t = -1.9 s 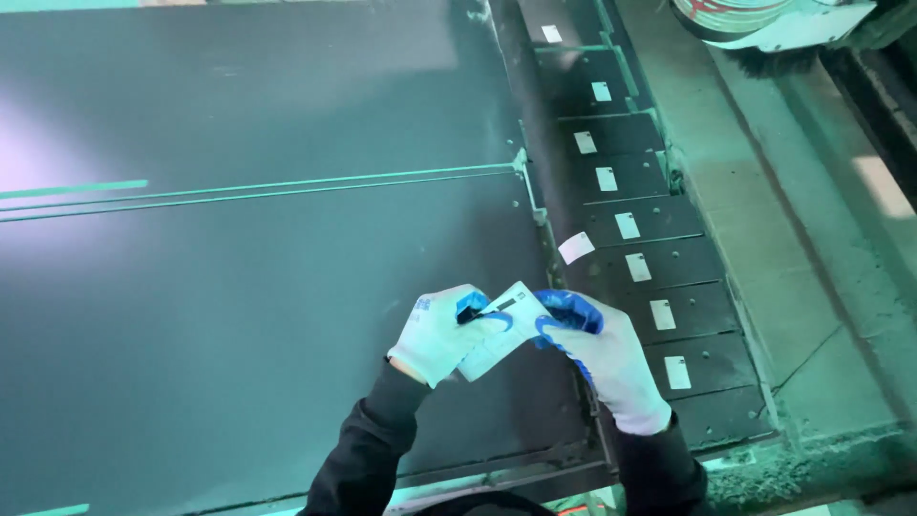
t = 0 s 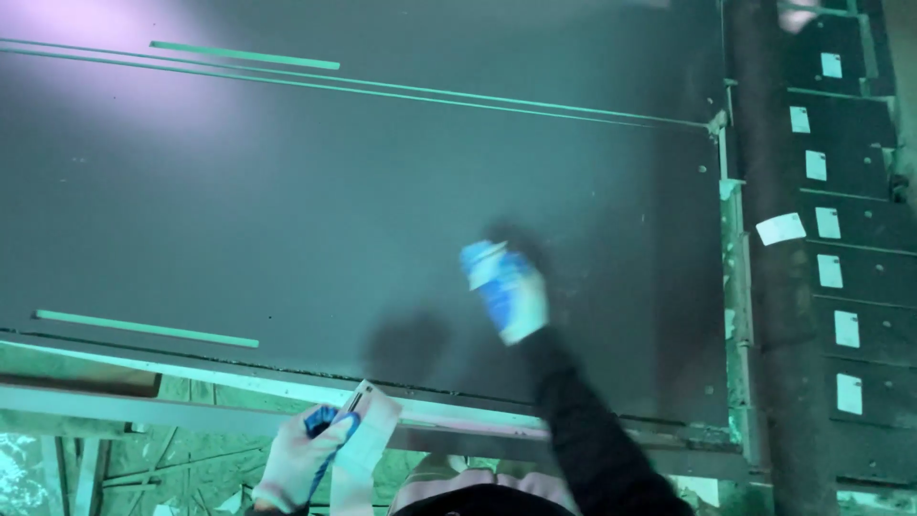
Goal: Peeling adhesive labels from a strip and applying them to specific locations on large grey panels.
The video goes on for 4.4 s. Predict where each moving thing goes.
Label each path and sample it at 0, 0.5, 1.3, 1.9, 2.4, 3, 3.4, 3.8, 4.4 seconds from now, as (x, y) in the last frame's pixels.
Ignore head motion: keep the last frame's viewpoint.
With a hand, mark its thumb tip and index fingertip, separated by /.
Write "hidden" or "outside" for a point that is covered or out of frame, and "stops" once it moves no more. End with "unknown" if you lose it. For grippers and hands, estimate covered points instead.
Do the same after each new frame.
white label backing strip: (361, 447) (314, 457) (357, 432) (379, 431) (374, 419) (424, 342) (451, 325) (456, 302) (462, 285)
white label with black bar: (484, 262) (643, 199) (511, 243) (529, 256) stops
small white label: hidden hidden hidden hidden hidden (424, 318) (463, 307) (458, 279) (479, 261)
left hand: (352, 420)/(343, 439) (292, 438)/(293, 450) (343, 416)/(330, 430) (382, 400)/(354, 417) (380, 385)/(350, 404) (416, 332)/(404, 329) (460, 327)/(466, 269) (464, 292)/(466, 280) (465, 282)/(459, 281)
right hand: (517, 254)/(499, 245) (643, 203)/(651, 190) (552, 239)/(532, 237) (532, 260)/(533, 266) (526, 273)/(542, 240) (465, 320)/(455, 298) (487, 320)/(493, 296) (492, 301)/(496, 280) (495, 269)/(496, 258)

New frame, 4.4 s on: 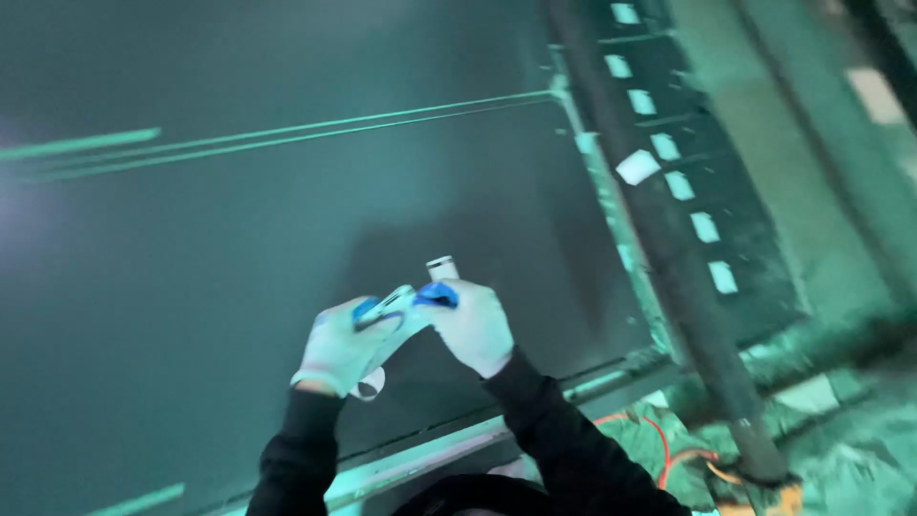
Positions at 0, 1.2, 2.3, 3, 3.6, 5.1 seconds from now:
white label backing strip: (390, 327) (393, 254) (324, 264) (333, 278) (349, 282) (602, 332)
small white label: (398, 302) (417, 222) (504, 26) (383, 73) (373, 67) (373, 67)
left hand: (391, 323)/(385, 323) (380, 254)/(373, 254) (293, 235)/(324, 250) (300, 244)/(335, 256) (313, 248)/(336, 233) (639, 303)/(634, 290)
right hand: (415, 298)/(412, 287) (441, 226)/(437, 212) (505, 32)/(508, 19) (389, 77)/(399, 33) (355, 163)/(353, 129) (661, 306)/(663, 285)

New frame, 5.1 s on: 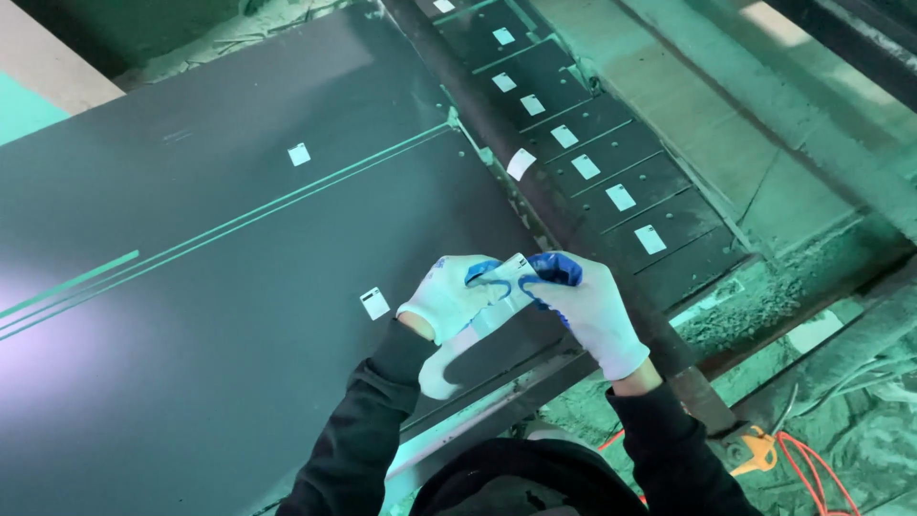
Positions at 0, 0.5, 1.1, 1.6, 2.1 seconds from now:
white label backing strip: (476, 324) (534, 315) (433, 422) hidden hidden
small white label: (513, 274) (559, 295) (694, 248) (673, 254) (659, 286)
left hand: (499, 289)/(499, 279) (538, 320)/(511, 332) (426, 404)/(398, 423) unknown
right hand: (525, 288)/(524, 268) (574, 300)/(574, 290) (688, 254)/(689, 258) (690, 288)/(674, 274) (668, 282)/(665, 280)

